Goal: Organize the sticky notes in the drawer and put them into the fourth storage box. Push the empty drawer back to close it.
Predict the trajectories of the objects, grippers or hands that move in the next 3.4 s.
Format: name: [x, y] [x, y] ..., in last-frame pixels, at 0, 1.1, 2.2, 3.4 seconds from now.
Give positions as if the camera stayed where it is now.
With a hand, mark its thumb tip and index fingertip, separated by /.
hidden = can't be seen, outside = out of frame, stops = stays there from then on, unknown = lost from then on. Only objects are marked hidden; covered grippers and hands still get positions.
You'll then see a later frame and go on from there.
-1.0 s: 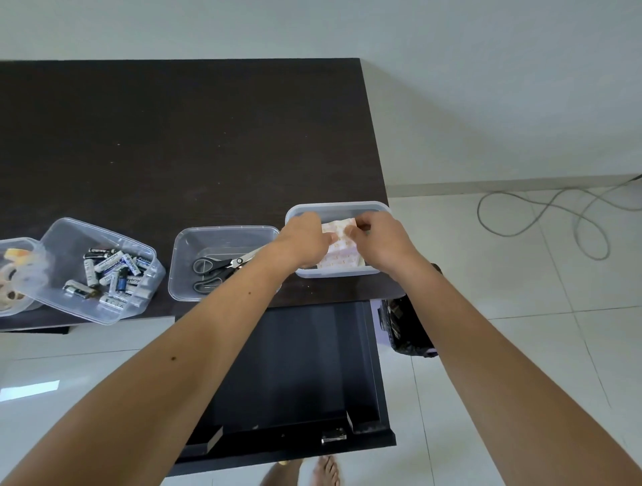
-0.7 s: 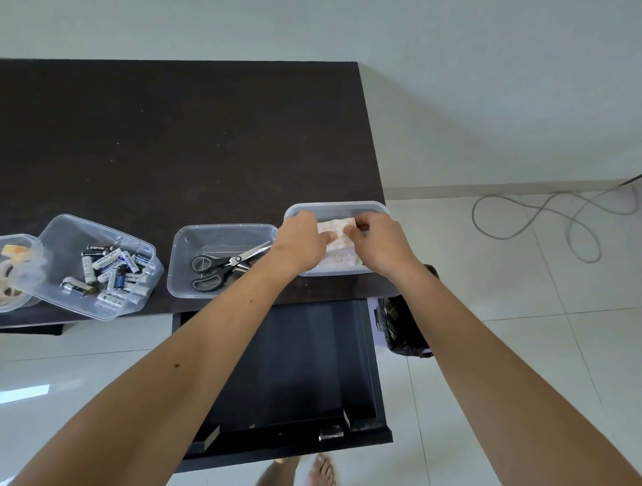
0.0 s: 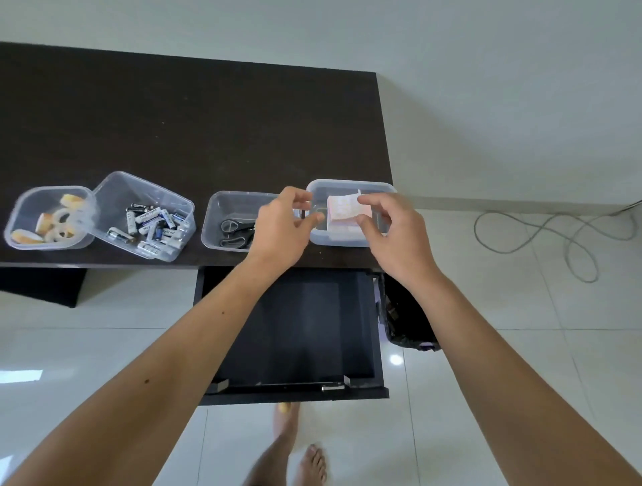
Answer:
black drawer with a yellow knob: [293, 336] [286, 327] [285, 287] [285, 279]
left hand: [319, 211]/[308, 197] [251, 399]/[254, 384] [257, 286]/[224, 261] [230, 265]/[228, 263]
right hand: [364, 218]/[361, 202] [308, 397]/[314, 386] [303, 288]/[331, 261] [324, 272]/[330, 262]

